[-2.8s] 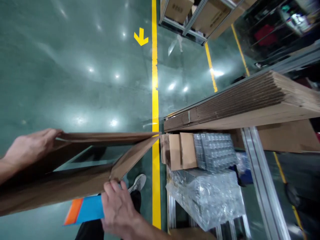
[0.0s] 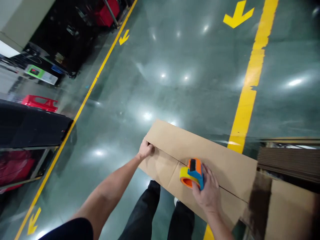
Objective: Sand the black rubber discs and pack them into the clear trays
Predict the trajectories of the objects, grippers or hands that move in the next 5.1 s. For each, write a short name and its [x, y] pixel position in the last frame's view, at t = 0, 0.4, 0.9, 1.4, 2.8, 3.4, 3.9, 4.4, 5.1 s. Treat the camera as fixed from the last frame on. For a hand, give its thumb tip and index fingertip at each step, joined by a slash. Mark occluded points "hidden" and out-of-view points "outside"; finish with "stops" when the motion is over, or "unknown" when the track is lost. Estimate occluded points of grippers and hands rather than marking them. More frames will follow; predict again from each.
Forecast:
brown cardboard box: [198, 173] [200, 173] [201, 171] [191, 165] [187, 167] [189, 167] [189, 165] [190, 161] [186, 163]
blue and orange tape dispenser: [193, 174] [257, 196] [218, 166] [174, 158] [172, 157] [169, 155] [171, 157] [173, 157] [205, 181]
left hand: [155, 140]/[154, 136] [153, 141]/[152, 138] [155, 140]/[154, 137] [155, 142]/[155, 140] [141, 133]/[141, 136] [143, 132]/[144, 134] unknown
right hand: [194, 178]/[203, 164] [235, 190]/[246, 183] [208, 170]/[218, 159] [183, 167]/[173, 153] [180, 167]/[172, 154] [175, 166]/[169, 152] [179, 166]/[171, 154] [181, 167]/[172, 153] [219, 198]/[206, 181]

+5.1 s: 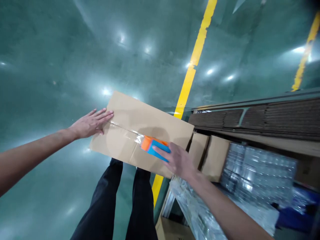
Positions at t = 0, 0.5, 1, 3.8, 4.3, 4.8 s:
brown cardboard box: [142, 135] [151, 138] [154, 134] [123, 180] hidden hidden
blue and orange tape dispenser: [155, 147] [200, 162] [186, 156] outside outside hidden
left hand: [107, 129]/[114, 115] [110, 132]/[115, 114] [113, 107]/[98, 94] unknown
right hand: [164, 156]/[156, 147] [207, 171]/[199, 162] [186, 162]/[183, 154] outside unknown

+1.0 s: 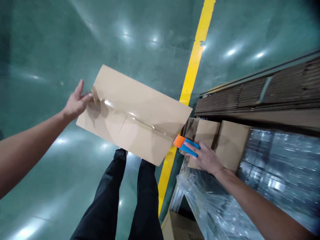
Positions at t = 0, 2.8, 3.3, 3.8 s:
brown cardboard box: [134, 117] [98, 165] hidden hidden
blue and orange tape dispenser: [186, 145] outside hidden hidden
right hand: [187, 152]/[182, 143] outside unknown

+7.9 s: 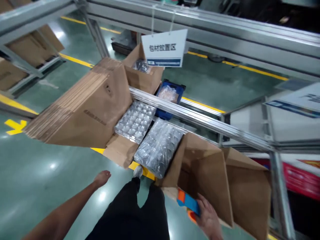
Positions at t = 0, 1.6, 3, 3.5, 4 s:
brown cardboard box: [198, 177] [200, 176] [194, 154] stops
blue and orange tape dispenser: [189, 203] [210, 183] hidden hidden [158, 136]
right hand: [193, 213]/[194, 205] [212, 186]/[214, 185] unknown

